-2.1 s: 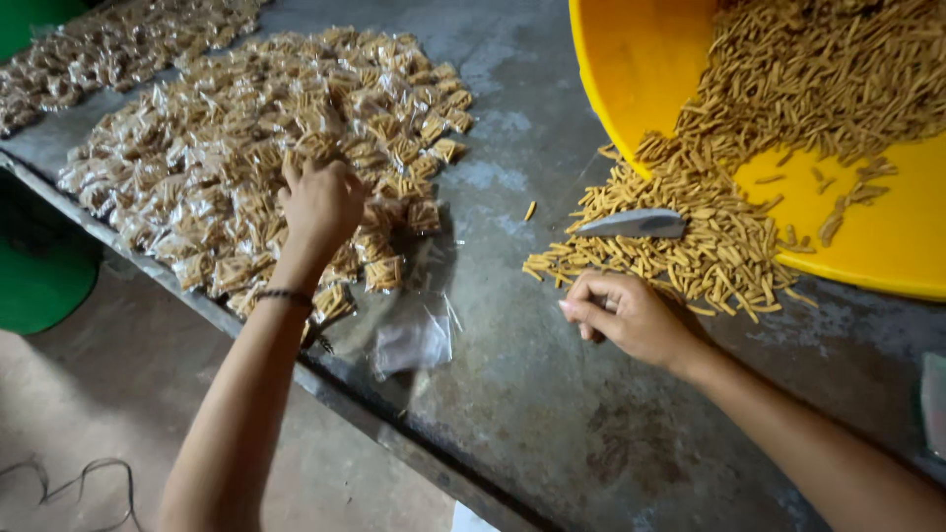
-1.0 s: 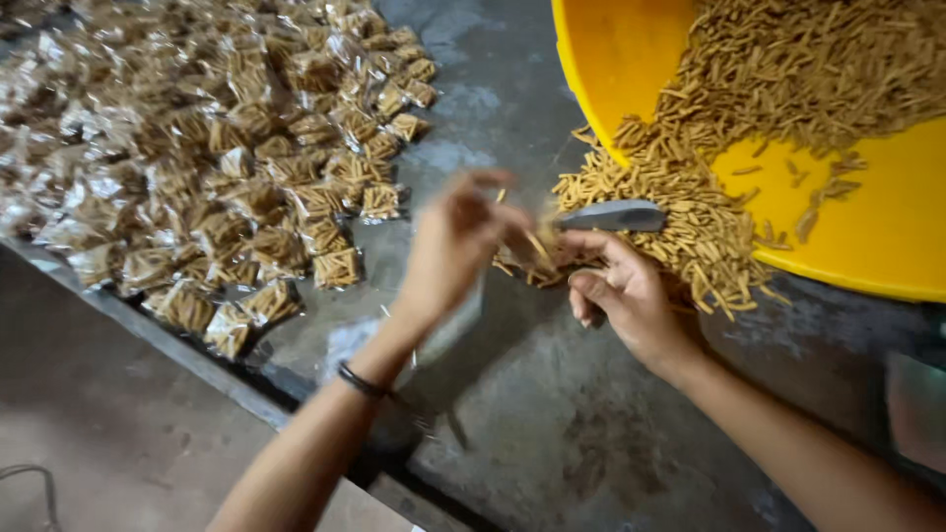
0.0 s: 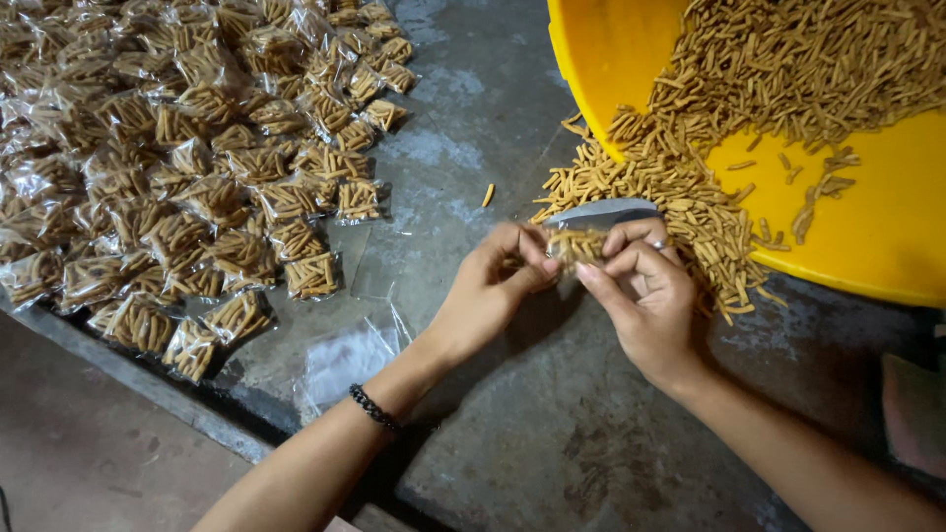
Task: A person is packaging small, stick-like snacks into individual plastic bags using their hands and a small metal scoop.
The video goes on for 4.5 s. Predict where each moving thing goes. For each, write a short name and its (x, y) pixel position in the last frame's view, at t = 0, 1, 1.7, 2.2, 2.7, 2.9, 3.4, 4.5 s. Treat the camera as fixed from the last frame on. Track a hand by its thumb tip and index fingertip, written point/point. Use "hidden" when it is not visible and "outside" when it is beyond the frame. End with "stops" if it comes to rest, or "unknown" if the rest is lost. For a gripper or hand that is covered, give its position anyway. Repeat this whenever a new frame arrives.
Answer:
small metal scoop: (603, 213) (603, 213) (599, 212) (612, 210) (600, 222) (612, 205) (598, 223) (559, 271)
clear packet of snack sticks: (575, 247) (225, 44) hidden hidden hidden hidden hidden hidden
small clear plastic bag: hidden hidden (381, 331) (420, 271) (444, 247) (493, 215) (501, 275) (527, 315)
left hand: (560, 268)/(550, 273) (241, 72)/(257, 44) (417, 295)/(397, 269) (413, 281)/(407, 271) (438, 252)/(434, 248) (503, 189)/(506, 185) (513, 250)/(515, 242) (539, 314)/(538, 308)
right hand: (582, 264)/(603, 278) (571, 284)/(572, 317) (604, 247)/(604, 216) (631, 255)/(634, 249) (629, 235)/(629, 238) (629, 230)/(636, 224) (626, 226)/(629, 218) (569, 278)/(559, 280)

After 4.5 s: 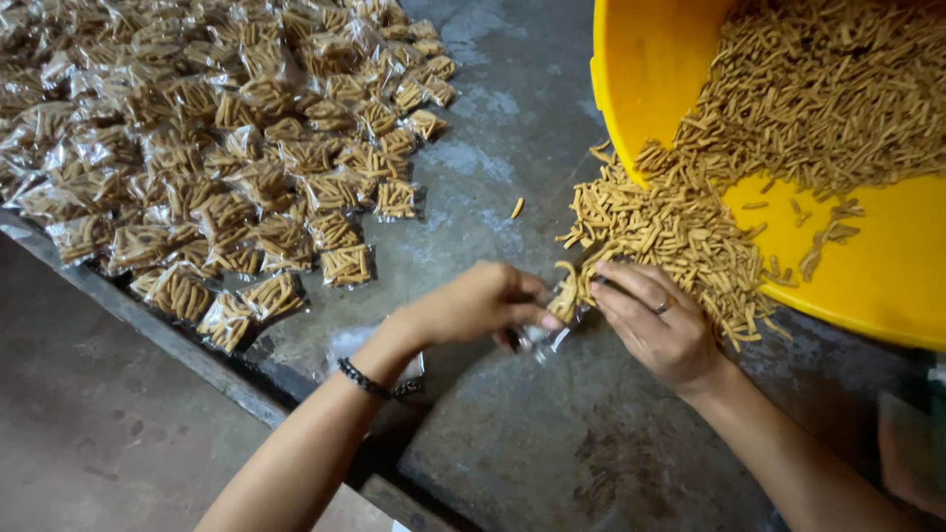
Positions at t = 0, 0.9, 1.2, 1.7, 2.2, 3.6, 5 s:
small metal scoop: (582, 284) (590, 282) (612, 260) (643, 239) (608, 250) stops
small clear plastic bag: (547, 324) (555, 327) (570, 318) (569, 310) (569, 312) (567, 313) (583, 321)
left hand: (559, 324)/(556, 319) (563, 315)/(572, 314) (565, 342)/(578, 315) (573, 333)/(571, 326) (574, 330)/(579, 313) (592, 349)/(588, 328) (588, 324)/(579, 331)
right hand: (595, 290)/(585, 291) (624, 291)/(599, 302) (649, 272)/(629, 274) (679, 250)/(666, 232) (651, 272)/(623, 246) (584, 312)/(588, 304) (597, 296)/(591, 286)

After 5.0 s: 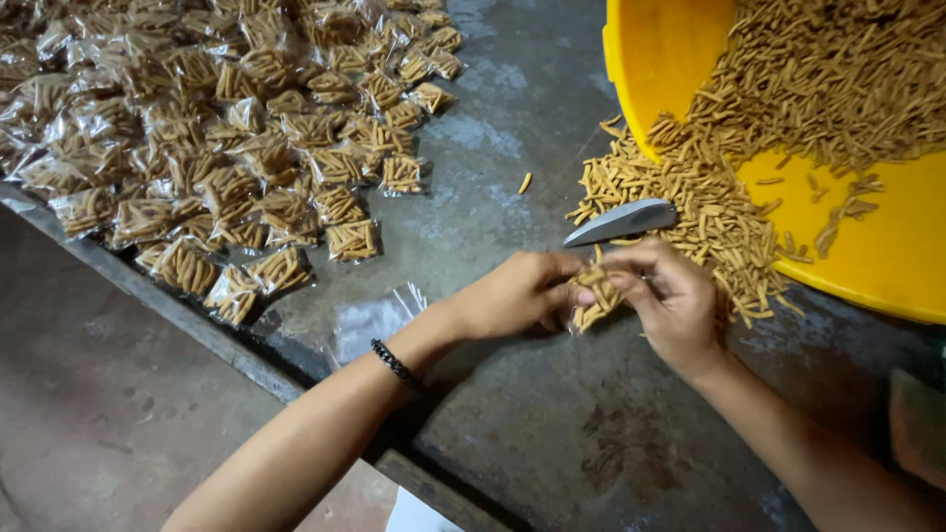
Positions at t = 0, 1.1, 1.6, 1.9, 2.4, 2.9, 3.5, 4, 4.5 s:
small clear plastic bag: (593, 294) (603, 287) (597, 278) (582, 272) (590, 271) (585, 280) stops
left hand: (598, 297)/(588, 304) (616, 303)/(612, 310) (595, 301)/(606, 280) (583, 292)/(599, 238) (590, 271)/(598, 273) (584, 295)/(585, 281) (582, 292)/(584, 276) (582, 306)/(579, 287) (580, 304)/(583, 281)
right hand: (608, 268)/(602, 258) (648, 259)/(627, 253) (642, 253)/(635, 254) (601, 267)/(606, 245) (617, 263)/(629, 239) (605, 267)/(600, 256) (616, 261)/(607, 254) (594, 275)/(594, 271) (621, 260)/(613, 262)

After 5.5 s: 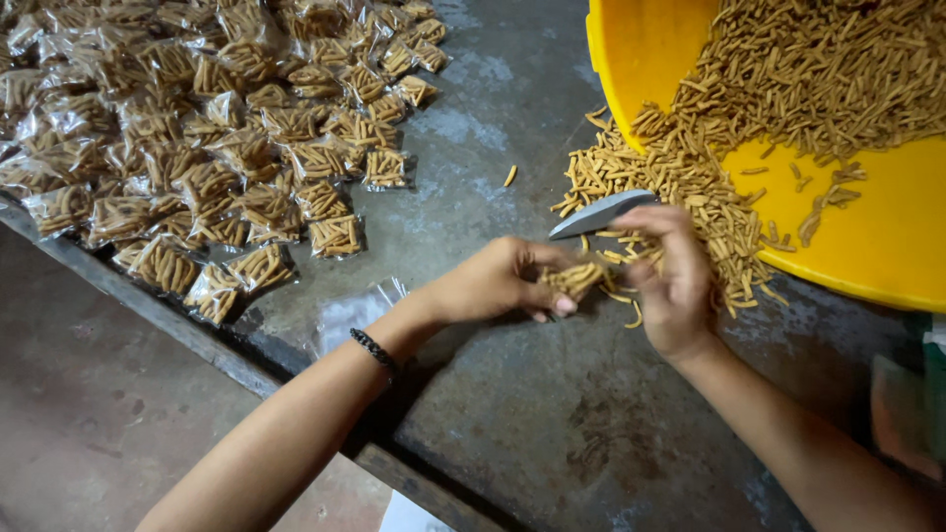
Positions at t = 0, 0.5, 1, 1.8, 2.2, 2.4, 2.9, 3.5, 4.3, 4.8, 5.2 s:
small clear plastic bag: (576, 279) (582, 280) (569, 277) (563, 286) (568, 280) (568, 285) (583, 265) (590, 258) (230, 36) hidden hidden
left hand: (575, 310)/(596, 278) (578, 301)/(574, 297) (577, 311)/(575, 291) (575, 308)/(559, 312) (576, 310)/(582, 295) (590, 314)/(590, 294) (584, 259)/(584, 246) (563, 270)/(600, 254) (273, 46)/(267, 66) (349, 165)/(318, 158) (355, 285)/(362, 278)
right hand: (636, 260)/(619, 221) (592, 259)/(594, 255) (623, 256)/(618, 221) (571, 287)/(572, 272) (611, 265)/(612, 219) (577, 269)/(583, 263) (593, 258)/(596, 253) (615, 250)/(627, 278) (604, 239)/(611, 267) (605, 229)/(609, 248) (623, 231)/(614, 194)

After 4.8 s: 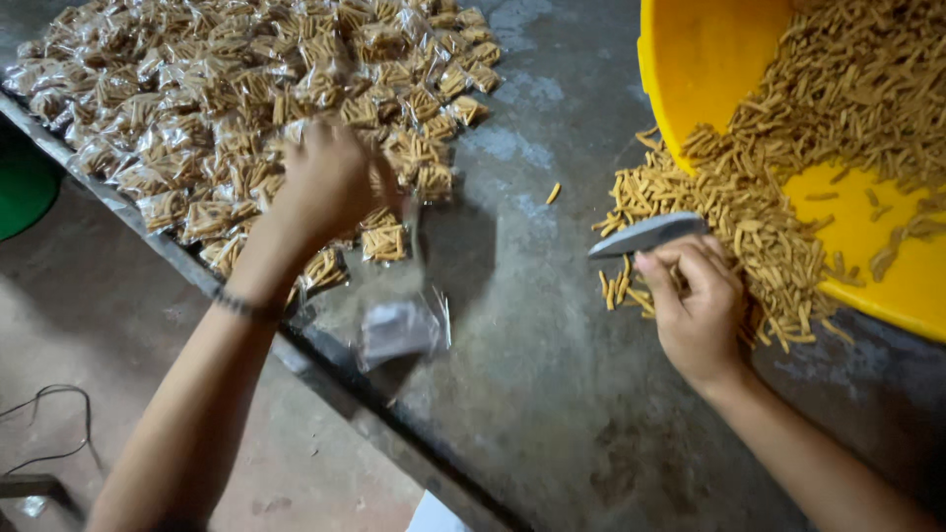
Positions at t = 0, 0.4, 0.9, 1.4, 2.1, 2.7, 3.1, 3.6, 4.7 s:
small metal scoop: (650, 233) (637, 242) (653, 233) (654, 389) (628, 248) (624, 259) (631, 259) (667, 251) (651, 236)
small clear plastic bag: hidden (409, 311) (408, 300) (560, 171) (537, 192) (578, 279) (606, 302) stops
left hand: (398, 179)/(371, 172) (395, 292)/(403, 286) (398, 280)/(398, 282) (557, 181)/(552, 168) (547, 202)/(536, 190) (588, 276)/(596, 268) (594, 332)/(613, 302) (598, 335)/(599, 315) (609, 322)/(611, 319)
right hand: (643, 252)/(647, 271) (665, 255)/(655, 217) (672, 253)/(674, 233) (682, 390)/(677, 386) (660, 261)/(661, 253) (647, 272)/(642, 268) (675, 268)/(659, 261) (696, 262)/(684, 262) (627, 290)/(621, 281)

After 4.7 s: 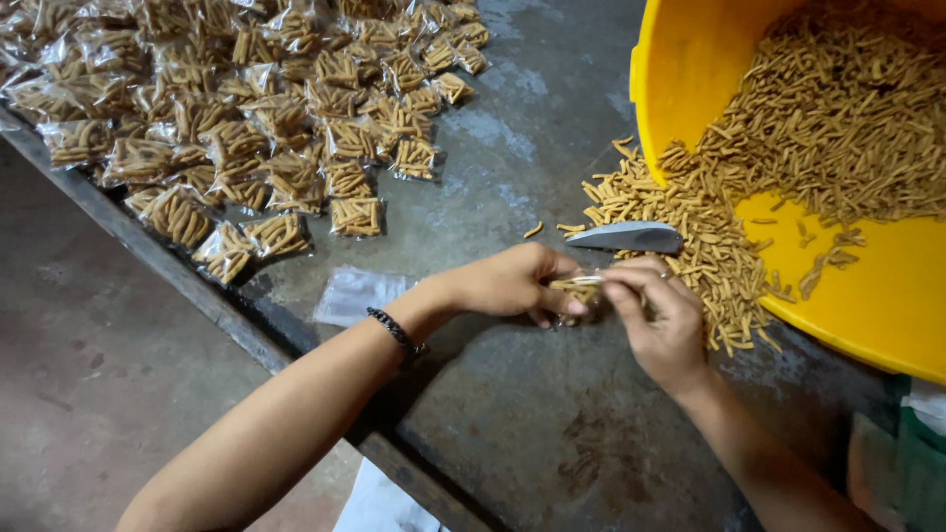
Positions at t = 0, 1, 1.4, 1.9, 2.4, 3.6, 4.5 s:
small clear plastic bag: (578, 293) (574, 292) (575, 290) (588, 268) (594, 289) (598, 276) (618, 250)
left hand: (586, 314)/(586, 311) (582, 315)/(593, 290) (578, 313)/(596, 269) (584, 283)/(597, 246) (602, 297)/(590, 306) (594, 297)/(593, 274) (615, 262)/(578, 267)
right hand: (608, 283)/(603, 274) (602, 280)/(592, 271) (589, 295)/(593, 287) (657, 252)/(664, 230) (604, 279)/(606, 268) (621, 284)/(624, 267) (627, 271)/(647, 297)

